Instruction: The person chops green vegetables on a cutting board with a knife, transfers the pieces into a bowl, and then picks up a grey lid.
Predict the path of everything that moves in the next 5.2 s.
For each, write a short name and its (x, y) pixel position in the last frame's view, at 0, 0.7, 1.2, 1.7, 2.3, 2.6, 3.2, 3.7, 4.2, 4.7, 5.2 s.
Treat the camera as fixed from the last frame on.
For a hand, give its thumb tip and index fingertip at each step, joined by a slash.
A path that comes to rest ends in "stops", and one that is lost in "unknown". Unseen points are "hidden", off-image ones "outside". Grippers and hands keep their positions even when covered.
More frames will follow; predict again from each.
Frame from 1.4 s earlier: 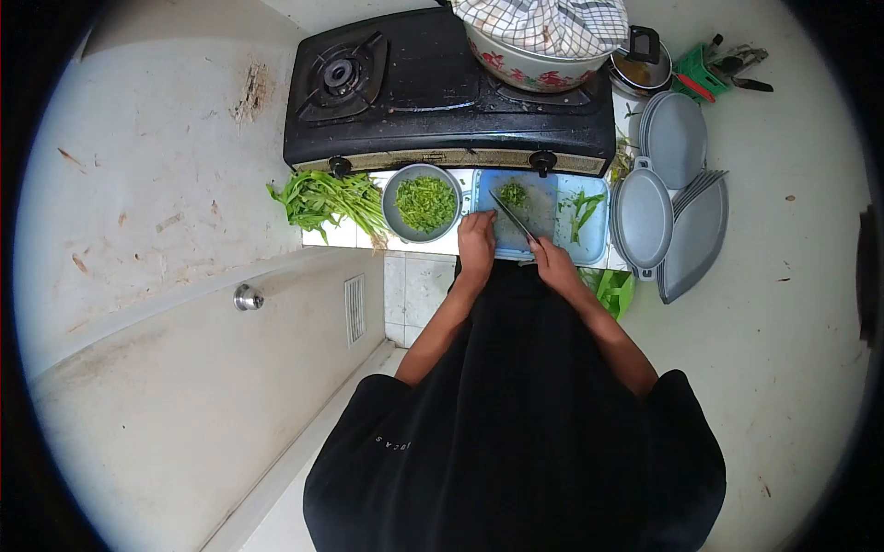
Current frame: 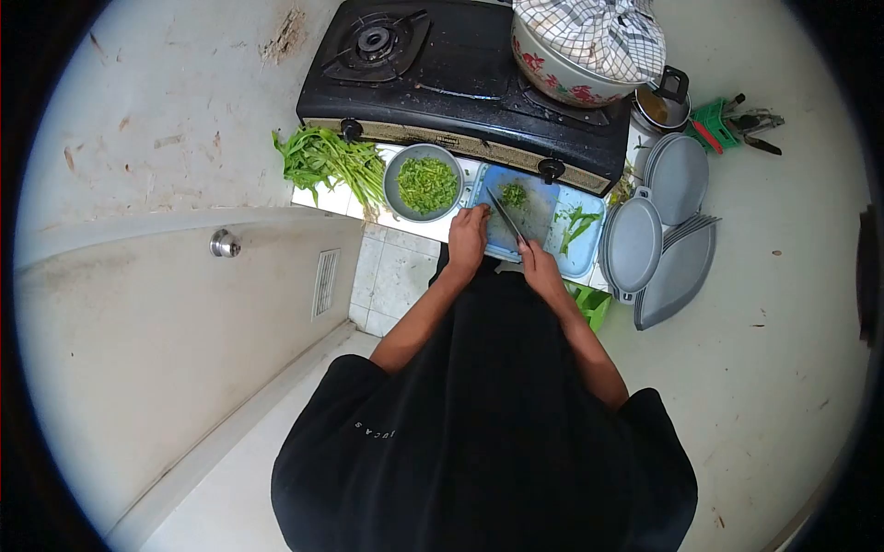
kitchen knife with dark red handle: (514, 228) (500, 237) (507, 238) (500, 246) (524, 242) (520, 254) (580, 247) (598, 251) (599, 233) stops
left hand: (486, 218)/(486, 208) (483, 219)/(485, 210) (481, 220)/(483, 205) (481, 222)/(480, 204) (483, 204)/(487, 190) (476, 203)/(483, 192) (512, 199)/(522, 190) (539, 212)/(546, 206) (531, 214)/(538, 210) (522, 216)/(530, 212) (515, 218)/(520, 214)
right hand: (522, 246)/(520, 244) (518, 250)/(517, 251) (522, 245)/(523, 247) (518, 252)/(520, 254) (537, 249)/(532, 257) (527, 256)/(528, 262) (550, 261)/(548, 264) (549, 255)/(559, 255) (568, 244)/(577, 246) (580, 243)/(586, 236) (572, 224)/(581, 220)

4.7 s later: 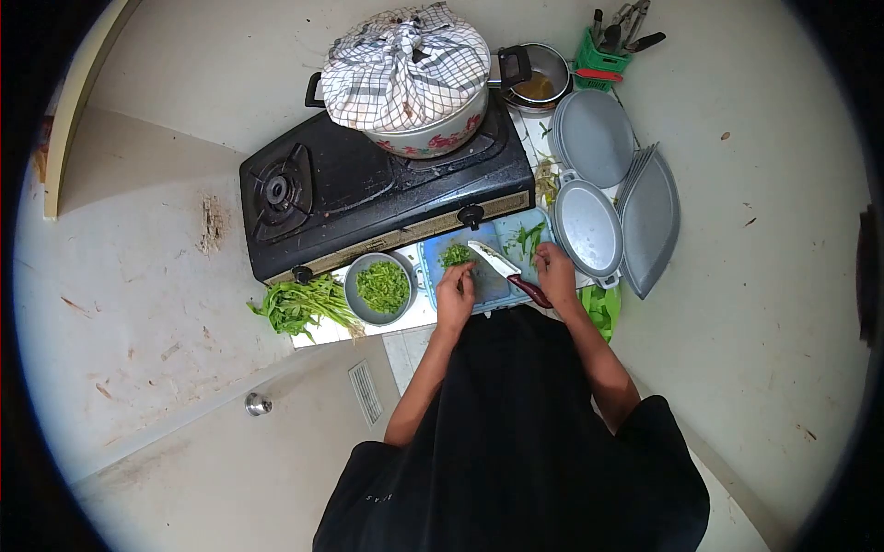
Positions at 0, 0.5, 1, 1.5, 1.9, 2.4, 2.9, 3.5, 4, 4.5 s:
green leaf pieces: (525, 239) (522, 238) (524, 254) (495, 277) (477, 278) (474, 278) (495, 267) (490, 268) (486, 272) (488, 277)
left hand: (466, 273)/(471, 265) (462, 278)/(466, 271) (469, 278)/(471, 269) (494, 278)/(495, 278) (475, 274)/(477, 275) (471, 274)/(473, 275) (492, 263)/(492, 260) (489, 263)/(488, 260) (480, 272)/(482, 265) (489, 274)/(486, 262)
right hand: (537, 259)/(539, 250) (522, 246)/(528, 238) (524, 257)/(528, 245) (500, 282)/(504, 266) (539, 240)/(539, 226) (539, 238)/(544, 227) (520, 253)/(523, 241) (495, 266)/(493, 251) (493, 277)/(499, 251) (494, 266)/(489, 267)

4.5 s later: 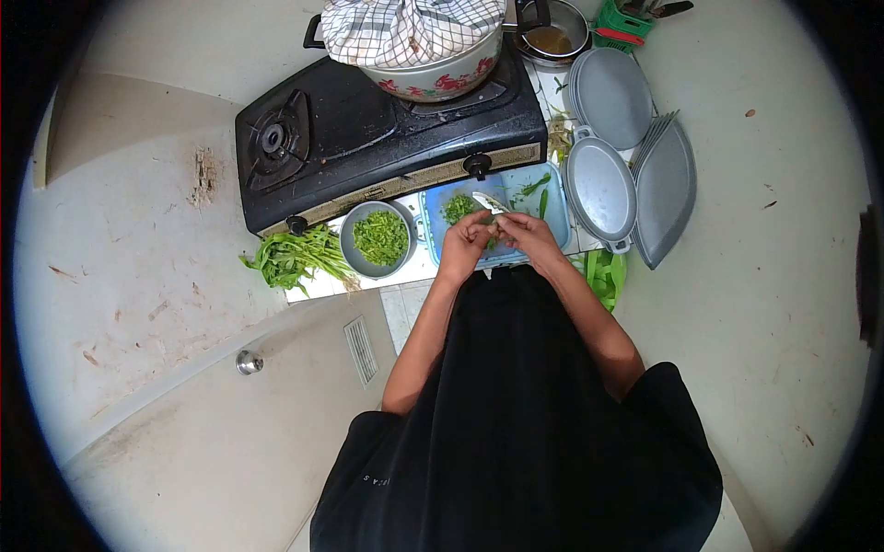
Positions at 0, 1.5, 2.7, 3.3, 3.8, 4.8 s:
kitchen knife with dark red handle: (493, 206) (493, 206) (493, 206) (493, 206) (493, 206) (488, 229)
green leaf pieces: (493, 232) (478, 230) (461, 233) (463, 231) (466, 241) (449, 238)
left hand: (494, 227)/(492, 215) (472, 219)/(485, 215) (451, 216)/(456, 204) (456, 224)/(456, 214) (461, 239)/(464, 235) (447, 242)/(450, 238)
right hand: (500, 219)/(494, 221) (484, 226)/(482, 218) (461, 243)/(467, 230) (465, 243)/(467, 241) (468, 243)/(469, 236) (530, 242)/(527, 228)

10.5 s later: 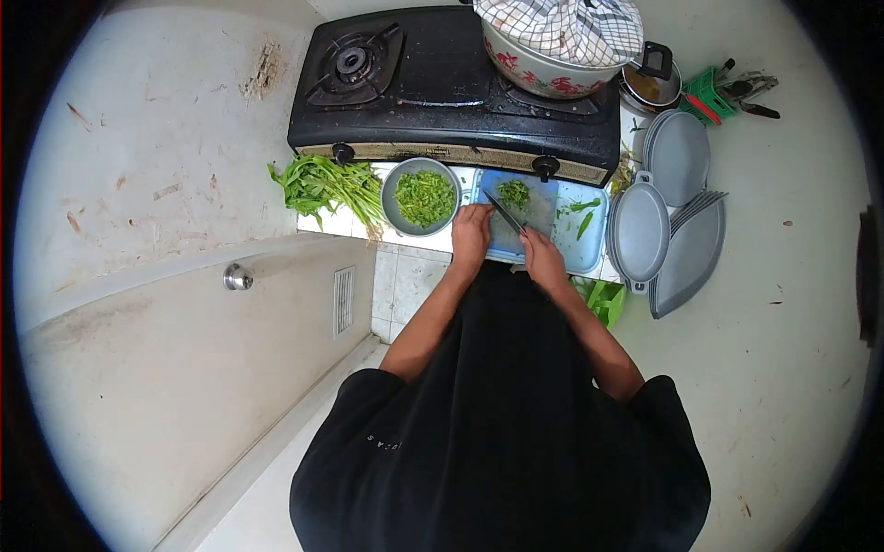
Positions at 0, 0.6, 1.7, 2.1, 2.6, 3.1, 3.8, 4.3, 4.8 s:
kitchen knife with dark red handle: (517, 225) (515, 227) (512, 233) (517, 226) (524, 239) (531, 227) (541, 241) stops
left hand: (488, 215)/(490, 208) (487, 218)/(490, 210) (494, 237)/(490, 212) (496, 232)/(494, 210) (488, 218)/(487, 216) (490, 224)/(487, 220) (506, 220)/(505, 218) (496, 221)/(494, 217) (494, 220)/(493, 217)
right hand: (524, 238)/(524, 230) (522, 242)/(523, 232) (521, 246)/(519, 239) (522, 241)/(522, 230) (536, 251)/(533, 244) (542, 240)/(542, 230) (579, 227)/(591, 216) (588, 212)/(597, 207) (579, 194)/(595, 196)

